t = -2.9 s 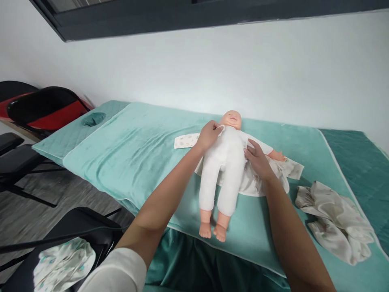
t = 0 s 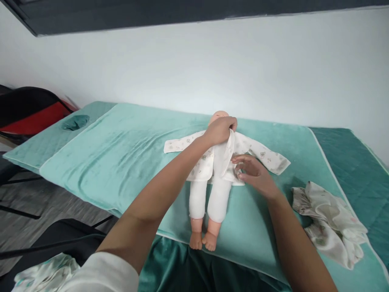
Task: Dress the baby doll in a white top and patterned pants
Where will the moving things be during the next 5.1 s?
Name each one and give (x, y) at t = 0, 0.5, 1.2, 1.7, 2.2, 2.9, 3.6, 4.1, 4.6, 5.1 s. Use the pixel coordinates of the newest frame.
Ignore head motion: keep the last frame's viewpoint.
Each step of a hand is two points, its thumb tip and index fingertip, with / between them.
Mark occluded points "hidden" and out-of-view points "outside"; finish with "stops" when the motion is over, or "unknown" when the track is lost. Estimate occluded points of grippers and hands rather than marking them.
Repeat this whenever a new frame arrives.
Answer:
baby doll: (214, 166) (214, 166) (214, 166) (214, 166) (214, 166) (214, 166) (217, 161) (218, 157) stops
left hand: (228, 133)/(233, 134) (213, 130)/(218, 130) (188, 169)/(191, 170) (166, 151)/(168, 140) (163, 150)/(164, 139) (176, 155)/(180, 149) (204, 142)/(209, 141) (191, 135)/(200, 134) (173, 137)/(177, 131) (167, 141)/(163, 136)
right hand: (237, 175)/(235, 161) (227, 182)/(223, 181) (231, 190)/(233, 189) (279, 167)/(289, 166) (290, 157)/(294, 155) (256, 160)/(256, 158) (240, 149)/(240, 146) (251, 144)/(247, 142) (284, 152)/(281, 146) unknown

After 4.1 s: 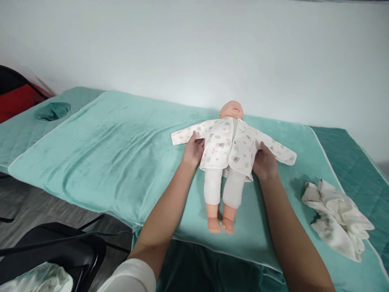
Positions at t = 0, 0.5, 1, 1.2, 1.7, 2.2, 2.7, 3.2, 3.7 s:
left hand: (197, 131)/(206, 130) (175, 133)/(179, 126) (170, 137)/(165, 131) (189, 148)/(186, 138) (204, 169)/(205, 159) (201, 172)/(204, 166) (202, 168)/(205, 158) (203, 167)/(206, 167) (206, 164)/(208, 162)
right hand: (260, 142)/(257, 140) (293, 152)/(290, 145) unknown

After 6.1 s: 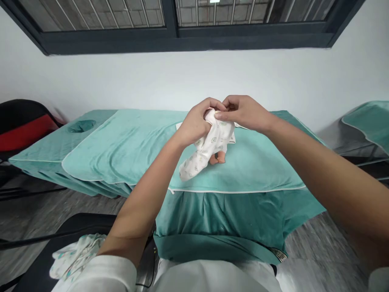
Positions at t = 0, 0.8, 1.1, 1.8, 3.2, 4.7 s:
baby doll: (218, 150) (218, 150) (218, 150) (218, 150) (218, 150) (216, 129)
patterned baby pants: (210, 142) (222, 142) (229, 144) (231, 141) (218, 148) (220, 151)
left hand: (220, 124)/(223, 111) (227, 111)/(224, 113) (226, 114)/(224, 116) (233, 126)/(231, 123) (218, 128)/(219, 129) (222, 141)/(223, 137)
right hand: (213, 118)/(219, 114) (227, 114)/(229, 120) (235, 115)/(230, 124) (238, 107)/(226, 119) (226, 135)/(219, 129) (232, 143)/(232, 139)

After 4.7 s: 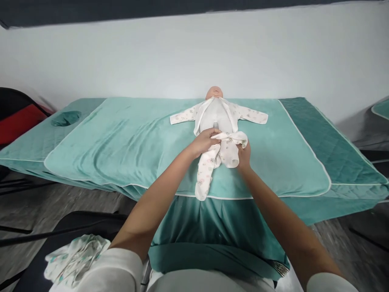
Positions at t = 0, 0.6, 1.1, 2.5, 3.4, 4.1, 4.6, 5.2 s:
patterned baby pants: (219, 156) (214, 147) (208, 147) (204, 148) (205, 146) (210, 146) (209, 149) (218, 160)
left hand: (222, 143)/(223, 136) (213, 131)/(212, 128) (211, 130)/(211, 128) (207, 127)/(206, 125) (207, 123)/(205, 126) (210, 132)/(212, 131) (208, 134)/(210, 134) (210, 164)/(212, 167)
right hand: (235, 142)/(235, 138) (230, 134)/(232, 129) (208, 133)/(215, 130) (203, 138)/(205, 137) (205, 140)/(205, 138) (207, 131)/(208, 130) (208, 140)/(207, 140) (212, 147)/(211, 148)

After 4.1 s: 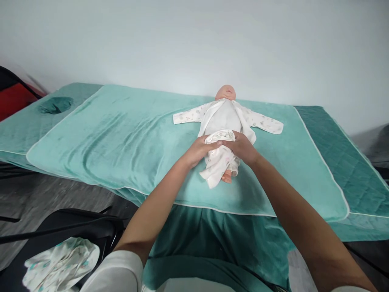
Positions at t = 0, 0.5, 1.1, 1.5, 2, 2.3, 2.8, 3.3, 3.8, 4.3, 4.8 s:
patterned baby pants: (219, 158) (218, 162) (229, 176) (221, 177) (220, 170) (220, 171) (221, 168) (218, 169) (217, 164) (216, 161) (218, 157)
left hand: (223, 144)/(223, 141) (221, 147)/(222, 146) (221, 184)/(221, 185) (203, 178)/(204, 180) (202, 160)/(202, 162) (202, 161)/(204, 160) (204, 160)/(207, 157) (200, 154)/(198, 151) (198, 146)/(195, 147) (202, 149)/(202, 157) (203, 142)/(202, 147)
right hand: (219, 141)/(219, 138) (218, 151)/(217, 150) (220, 159)/(219, 159) (216, 164)/(220, 161) (213, 161)/(216, 157) (215, 163)/(212, 159) (215, 156)/(215, 158) (215, 161)/(213, 157) (216, 153)/(216, 152) (216, 152)/(216, 151) (218, 142)/(217, 141)

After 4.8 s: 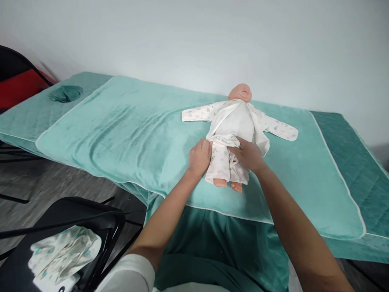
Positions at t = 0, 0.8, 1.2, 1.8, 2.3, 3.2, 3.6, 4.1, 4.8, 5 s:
left hand: (212, 143)/(210, 149) (209, 153)/(209, 157) (209, 122)/(210, 121) (201, 113)/(198, 118) (187, 128)/(183, 125) (211, 138)/(214, 139) (211, 139)/(214, 141) (215, 141)/(213, 141) (216, 152)/(217, 153) (215, 157)/(215, 156)
right hand: (229, 145)/(227, 143) (228, 151)/(226, 148) (258, 131)/(257, 129) (254, 135)/(258, 138) (285, 143)/(292, 142) (253, 152)/(252, 154) (252, 153)/(254, 160) (249, 152)/(249, 155) (248, 154)/(249, 159) (244, 161)/(246, 161)

